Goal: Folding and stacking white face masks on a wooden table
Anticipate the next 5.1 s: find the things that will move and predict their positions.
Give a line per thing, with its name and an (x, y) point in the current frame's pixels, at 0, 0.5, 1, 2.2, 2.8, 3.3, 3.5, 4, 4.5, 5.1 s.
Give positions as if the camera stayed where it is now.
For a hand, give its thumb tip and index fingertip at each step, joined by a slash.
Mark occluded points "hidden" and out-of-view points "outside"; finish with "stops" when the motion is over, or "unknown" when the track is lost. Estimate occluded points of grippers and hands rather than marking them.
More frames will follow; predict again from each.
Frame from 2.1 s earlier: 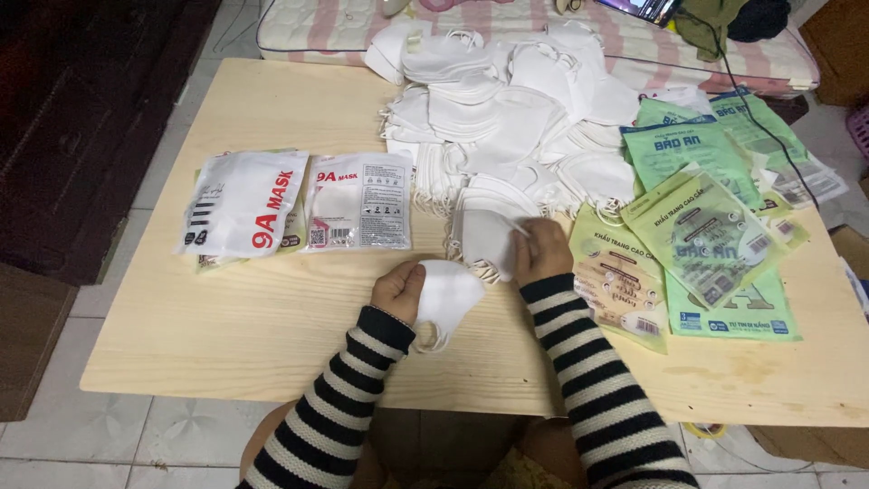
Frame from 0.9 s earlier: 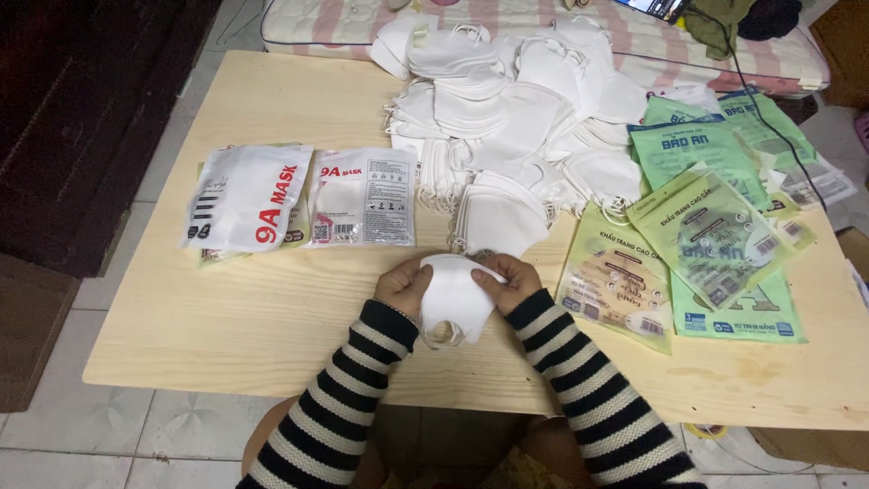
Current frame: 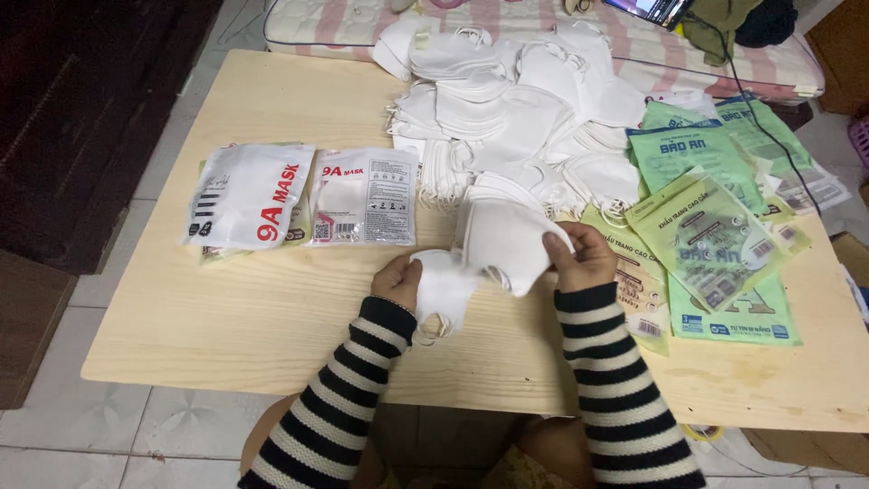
stack of white face masks: (441, 289) (452, 295) (456, 290) (451, 291) (453, 291) (453, 291) (453, 292) (445, 288) (451, 296) (451, 308)
white face mask: (513, 242) (467, 284) hidden hidden hidden hidden hidden hidden hidden hidden
white face mask: hidden (502, 220) (502, 220) (502, 220) (495, 220) (495, 224) (499, 229) (515, 240) (464, 288) hidden
left hand: (416, 260)/(423, 257) (415, 254)/(423, 252) (419, 254)/(426, 254) (424, 265)/(425, 247) (424, 274)/(442, 264) (427, 276)/(441, 265) (425, 275)/(440, 264) (424, 267)/(432, 258) (431, 253)/(439, 256) (437, 271)/(440, 275)
right hand: (542, 235)/(556, 223) (497, 265)/(503, 258) (488, 262)/(496, 256) (513, 245)/(532, 223) (516, 246)/(523, 237) (519, 244)/(529, 234) (530, 240)/(542, 236) (547, 238)/(555, 232) (492, 277)/(494, 261) (460, 289)/(463, 273)

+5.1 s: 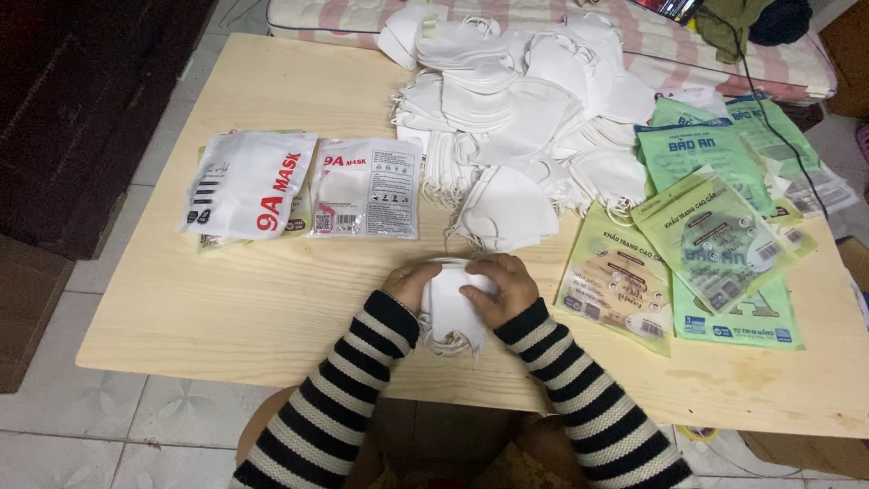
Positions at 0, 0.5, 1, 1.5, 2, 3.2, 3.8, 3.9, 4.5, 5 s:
white face mask: (513, 208) (513, 208) (513, 208) (513, 208) (513, 208) (513, 208) (494, 215) (496, 217) (462, 271) hidden
left hand: (441, 264)/(443, 268) (439, 256)/(439, 262) (443, 257)/(449, 263) (452, 267)/(455, 270) (445, 275)/(448, 244) (452, 267)/(449, 271) (442, 267)/(440, 260) (441, 262)/(435, 250) (425, 243)/(436, 243) (430, 246)/(436, 245)
right hand: (464, 283)/(468, 267) (488, 280)/(498, 265) (480, 283)/(486, 266) (471, 278)/(480, 266) (526, 230)/(552, 206) (513, 238)/(542, 213) (521, 235)/(532, 227) (530, 227)/(535, 223) (496, 257)/(498, 250) (508, 234)/(528, 216)

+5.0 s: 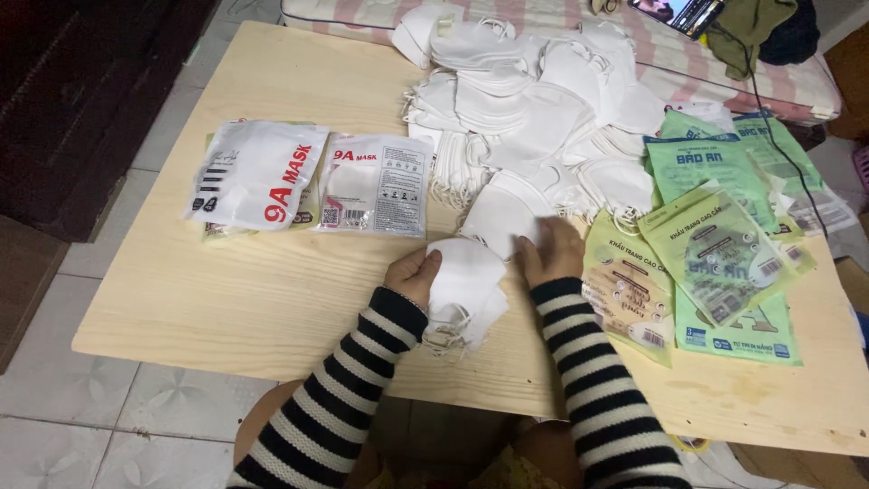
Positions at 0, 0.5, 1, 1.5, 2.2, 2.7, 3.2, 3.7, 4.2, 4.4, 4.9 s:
stack of white face masks: (464, 292) (463, 292) (463, 291) (457, 316) (466, 288) (466, 293) (453, 304) (461, 306) (460, 305) (450, 301) (468, 291)
white face mask: (506, 211) (506, 216) (549, 201) (480, 272) hidden hidden hidden hidden hidden hidden hidden
white face mask: hidden hidden (509, 216) (509, 216) (509, 216) (509, 224) (504, 261) (475, 271) (479, 268) (495, 263) hidden
right hand: (517, 240)/(538, 222) (537, 232)/(549, 229) (592, 216)/(601, 216) (529, 256)/(536, 249) (512, 250)/(525, 246) (537, 233)/(543, 229) (535, 249)/(543, 235) (508, 262)/(509, 255) (512, 253)/(515, 251) (528, 251)/(528, 248) (506, 250)/(514, 244)

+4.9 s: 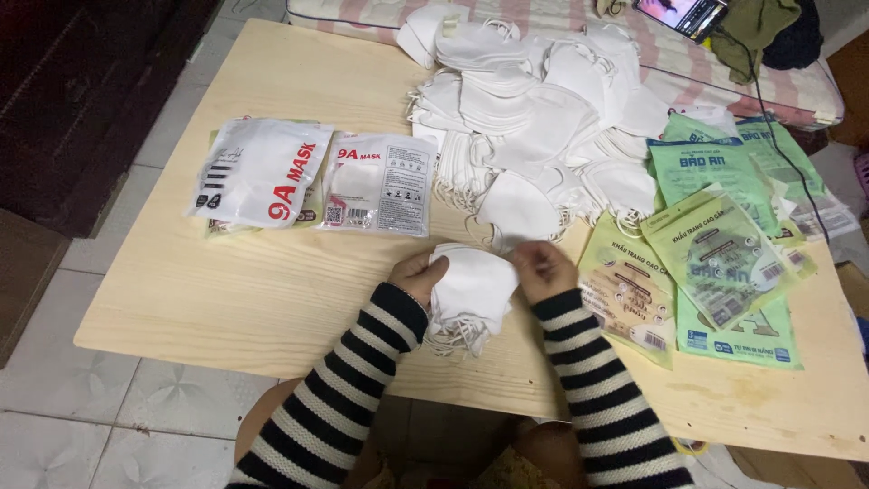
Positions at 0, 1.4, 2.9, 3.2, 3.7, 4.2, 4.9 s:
stack of white face masks: (471, 292) (472, 288) (467, 283) (418, 223) (452, 265) (442, 267) (466, 278)
white face mask: (519, 208) (477, 273) hidden hidden hidden hidden hidden
bundle of white face masks: hidden hidden hidden (450, 301) (518, 226) (516, 215) (516, 215)
left hand: (451, 255)/(451, 254) (455, 248)/(456, 256) (441, 240)/(451, 243) (372, 209)/(378, 207) (427, 235)/(428, 234) (432, 239)/(439, 236) (446, 246)/(453, 251)
right hand: (510, 251)/(518, 246) (519, 255)/(524, 251) (500, 260)/(505, 255) (456, 309)/(477, 263) (534, 234)/(562, 201) (530, 236)/(535, 233) (513, 240)/(521, 233)

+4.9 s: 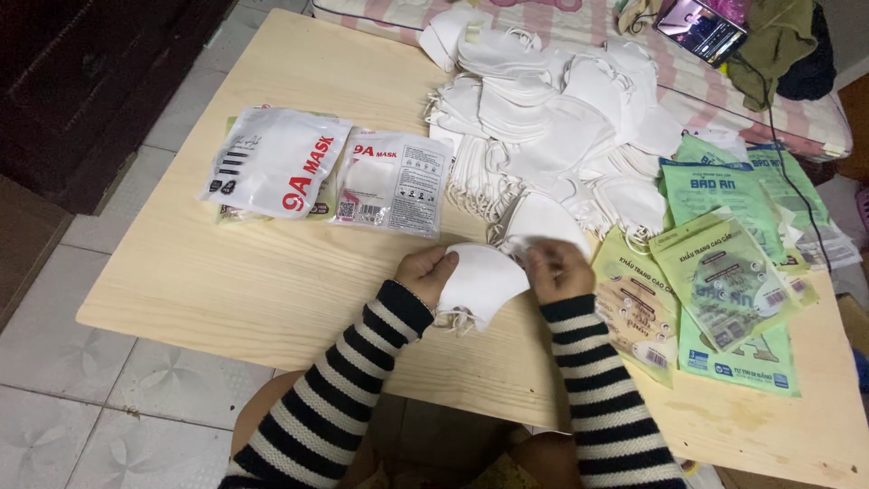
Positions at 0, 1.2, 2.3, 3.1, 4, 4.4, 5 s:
white face mask: hidden hidden hidden hidden (545, 240) (504, 282) hidden
left hand: (461, 249)/(467, 255) (454, 249)/(459, 248) (457, 251)/(458, 246) (453, 249)/(456, 238) (452, 250)/(454, 242) (455, 252)/(456, 242) (460, 257)/(462, 248)
right hand: (526, 248)/(535, 242) (507, 276)/(518, 276) (552, 256)/(567, 247) (492, 279)/(504, 274) (578, 237)/(587, 237) (534, 263)/(542, 258) (543, 254)/(559, 247)

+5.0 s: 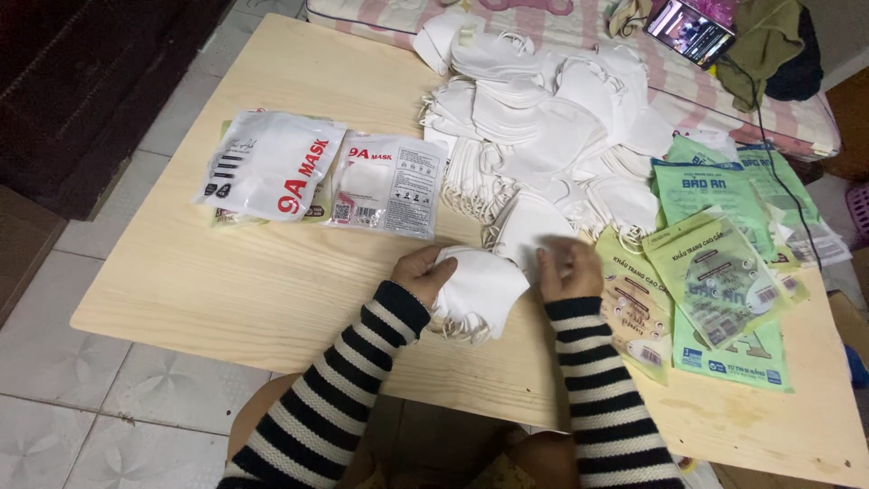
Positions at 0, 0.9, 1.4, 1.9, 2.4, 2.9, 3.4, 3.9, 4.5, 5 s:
white face mask: hidden (535, 242) (489, 284) hidden hidden hidden hidden hidden hidden hidden
white face mask: hidden hidden hidden hidden hidden hidden hidden hidden (523, 239) (518, 265)
left hand: (456, 257)/(458, 248) (456, 257)/(455, 249) (455, 251)/(453, 248) (457, 257)/(459, 249) (450, 278)/(470, 267) (451, 273)/(470, 266) (455, 259)/(457, 265) (462, 262)/(461, 280) (463, 266)/(464, 279) (450, 262)/(453, 275)
right hand: (538, 253)/(554, 246) (576, 241)/(580, 239) (521, 262)/(527, 258) (489, 272)/(512, 249) (525, 250)/(535, 244) (542, 259)/(559, 250) (562, 249)/(575, 241) (495, 267)/(506, 256) (545, 254)/(556, 250) (537, 272)/(541, 257)

